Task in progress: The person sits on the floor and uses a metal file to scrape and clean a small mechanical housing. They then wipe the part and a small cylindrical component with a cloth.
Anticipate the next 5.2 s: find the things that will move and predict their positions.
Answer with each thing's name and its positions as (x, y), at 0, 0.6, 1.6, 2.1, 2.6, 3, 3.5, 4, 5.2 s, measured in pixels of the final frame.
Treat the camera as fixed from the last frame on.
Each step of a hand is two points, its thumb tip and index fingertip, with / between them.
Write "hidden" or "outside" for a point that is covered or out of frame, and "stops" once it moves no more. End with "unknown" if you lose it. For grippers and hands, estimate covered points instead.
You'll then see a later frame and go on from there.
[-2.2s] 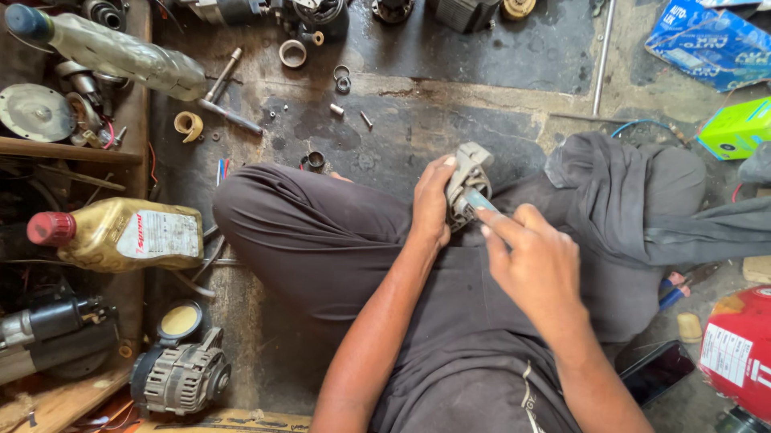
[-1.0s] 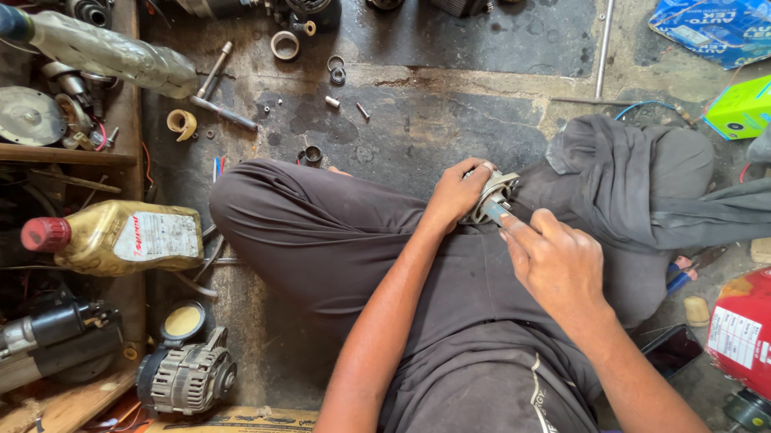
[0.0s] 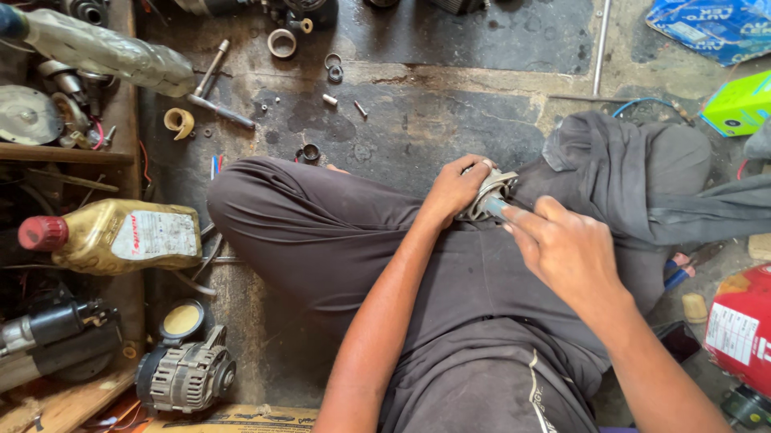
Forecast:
grey metal starter motor housing: (490, 192) (492, 195) (490, 196) (489, 195) (478, 172) (441, 161) (441, 162) (441, 153) (479, 78)
flat blue metal file blade: (496, 208) (506, 207) (510, 207) (514, 205) (545, 183) (453, 182) (432, 180) (439, 171) (573, 155)
left hand: (486, 164)/(495, 168) (485, 163)/(493, 167) (483, 167)/(495, 171) (483, 168)/(496, 172) (451, 156)/(467, 145) (403, 141)/(433, 138) (396, 146)/(427, 140) (413, 151)/(433, 146) (479, 73)/(465, 74)
right hand: (510, 228)/(504, 209) (514, 222)/(508, 205) (513, 222)/(514, 206) (517, 222)/(518, 205) (538, 205)/(541, 181) (453, 211)/(463, 169) (446, 202)/(438, 163) (448, 199)/(454, 156) (565, 180)/(578, 147)

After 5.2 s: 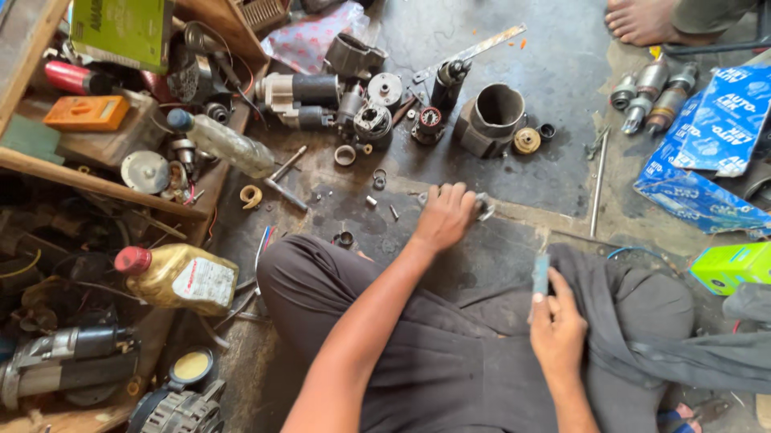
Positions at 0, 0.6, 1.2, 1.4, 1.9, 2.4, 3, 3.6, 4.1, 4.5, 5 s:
grey metal starter motor housing: (478, 207) (464, 194) (439, 192) (421, 191) (414, 186) (419, 193) stops
flat blue metal file blade: (541, 275) (586, 260) (659, 220) (574, 231) hidden hidden (506, 209) stops
round yellow plastic gear: (526, 141) (526, 141) (526, 141) (526, 141) (526, 141) (526, 141) (588, 188) (480, 296) (480, 284) (511, 341) (505, 310)
long dark grey cloth: (620, 331) (620, 331) (620, 331) (620, 331) (620, 331) (696, 329) (699, 345) (613, 320) (639, 335) (649, 327) (645, 337)
left hand: (479, 203)/(469, 203) (461, 191)/(454, 194) (433, 174)/(422, 174) (407, 181)/(403, 161) (418, 171)/(407, 169) (521, 190)/(529, 170) (578, 205)/(578, 184) (479, 265)/(512, 275) (503, 295)/(503, 286) (527, 341)/(527, 322) (506, 279)/(524, 305)
right hand: (540, 298)/(551, 273) (587, 287)/(595, 280) (663, 248)/(674, 253) (568, 254)/(594, 244) (517, 172)/(522, 172) (599, 270)/(624, 260) (747, 345)/(754, 331) (494, 339)/(525, 303) (566, 318)/(568, 307) (557, 339)/(535, 320) (516, 369)/(523, 356)

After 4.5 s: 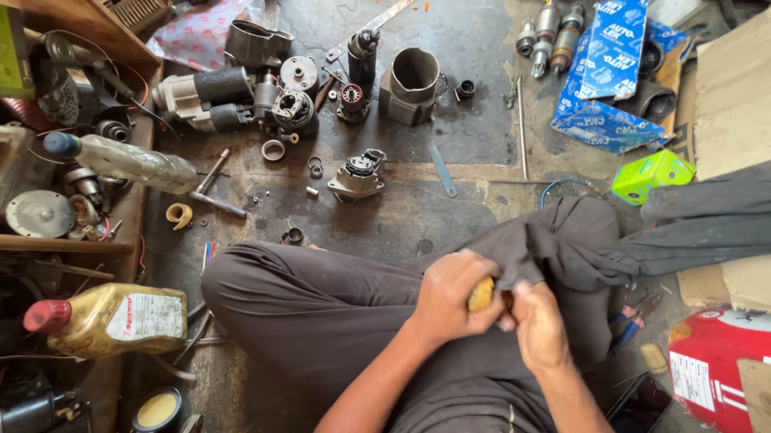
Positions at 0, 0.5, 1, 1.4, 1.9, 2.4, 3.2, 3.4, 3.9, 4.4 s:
round yellow plastic gear: (482, 295) (471, 267) (467, 263) (462, 264) (466, 265) (478, 266) (459, 248) (457, 247) (456, 252) (450, 257)
long dark grey cloth: (596, 250) (591, 258) (597, 258) (600, 259) (599, 257) (635, 262) (672, 291) (624, 270) (609, 272) (609, 269)
left hand: (496, 291)/(493, 273) (465, 237)/(486, 257) (460, 249)/(480, 260) (453, 243)/(473, 252) (463, 241)/(480, 254) (475, 250)/(481, 263) (448, 229)/(464, 241) (446, 228)/(469, 242) (452, 235)/(470, 250) (442, 233)/(463, 244)
right hand: (522, 282)/(499, 269) (491, 319)/(495, 305) (470, 312)/(469, 302) (477, 308)/(477, 291) (486, 310)/(486, 296) (473, 306)/(477, 293) (466, 298)/(463, 267) (458, 306)/(463, 281) (473, 298)/(474, 286) (462, 294)/(469, 292)

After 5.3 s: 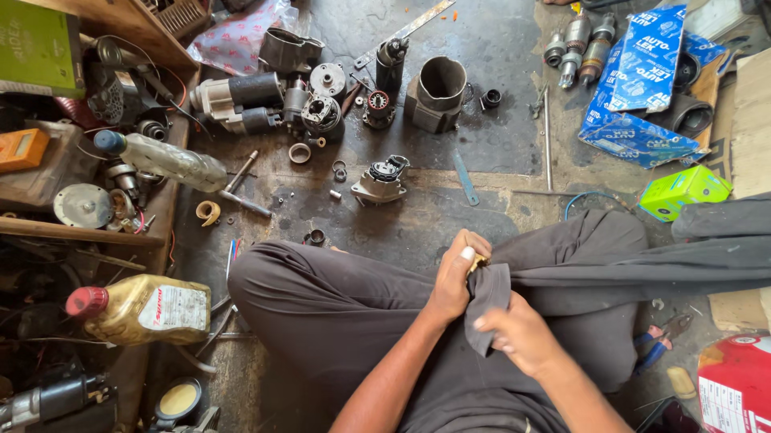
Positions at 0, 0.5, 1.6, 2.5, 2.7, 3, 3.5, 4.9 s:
round yellow plastic gear: (477, 261) (485, 263) (477, 269) (476, 251) (476, 247) (476, 242) (466, 242) (457, 272)
left hand: (467, 252)/(483, 258) (474, 256)/(488, 259) (474, 256)/(486, 267) (472, 251)/(495, 233) (463, 242)/(489, 228) (458, 235)/(485, 218) (446, 239)/(475, 223) (429, 230)/(455, 257)
right hand: (481, 319)/(481, 305) (493, 329)/(486, 304) (484, 315)/(486, 312) (482, 278)/(487, 250) (471, 297)/(479, 260) (454, 310)/(466, 265) (447, 309)/(457, 265) (479, 280)/(479, 273)

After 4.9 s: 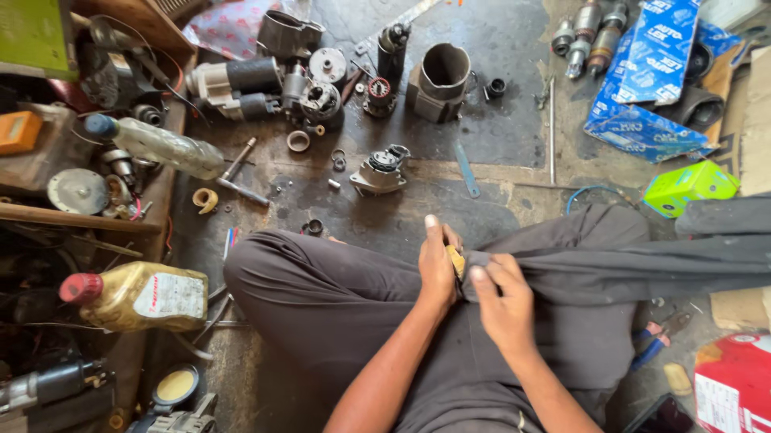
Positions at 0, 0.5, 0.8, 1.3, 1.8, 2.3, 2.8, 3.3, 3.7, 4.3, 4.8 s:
round yellow plastic gear: (455, 261) (456, 254) (457, 253) (479, 281) (476, 264) (478, 265) (478, 263) (478, 262) (473, 262) (481, 268) (468, 258)
long dark grey cloth: (614, 271) (605, 266) (602, 264) (606, 257) (606, 268) (607, 266) (611, 268) (606, 264) stops
left hand: (428, 219)/(453, 246) (429, 222)/(452, 242) (422, 221)/(447, 239) (469, 232)/(483, 262) (459, 233)/(476, 259) (462, 232)/(479, 259) (479, 237)/(484, 254) (470, 234)/(476, 232) (440, 233)/(459, 231) (475, 233)/(483, 259) (454, 223)/(474, 243)
right hand: (478, 270)/(478, 263) (475, 278)/(483, 264) (476, 280)/(478, 265) (511, 258)/(515, 235) (482, 287)/(477, 268) (480, 286)/(473, 276) (490, 275)/(478, 263) (491, 278)/(479, 265) (482, 285)/(479, 273) (500, 280)/(490, 259) (496, 287)/(495, 278)

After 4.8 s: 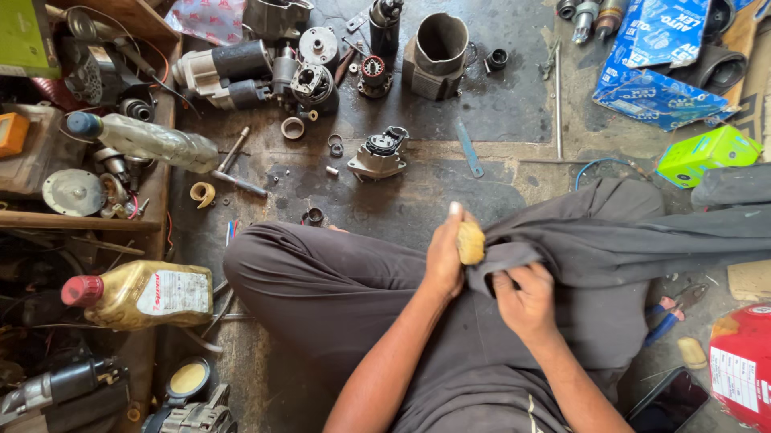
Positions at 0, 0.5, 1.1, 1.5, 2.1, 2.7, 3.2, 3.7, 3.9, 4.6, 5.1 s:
round yellow plastic gear: (470, 242) (489, 246) (468, 240) (477, 243) (455, 238) (477, 247) (475, 249) (473, 250) (472, 251) (472, 248) (456, 222)
left hand: (454, 206)/(476, 226) (482, 213)/(478, 231) (445, 203)/(466, 224) (466, 213)/(473, 234) (434, 197)/(454, 225) (475, 224)/(482, 239) (470, 225)/(476, 213) (473, 231)/(475, 208) (439, 211)/(468, 204) (447, 206)/(466, 244) (442, 203)/(452, 209)
right hand: (501, 271)/(499, 262) (510, 256)/(499, 239) (502, 258)/(498, 249) (482, 272)/(483, 255) (484, 290)/(486, 278) (481, 276)/(486, 260) (477, 286)/(477, 268) (480, 282)/(483, 260) (490, 267)/(500, 253) (486, 267)/(495, 255) (493, 254)/(503, 240)

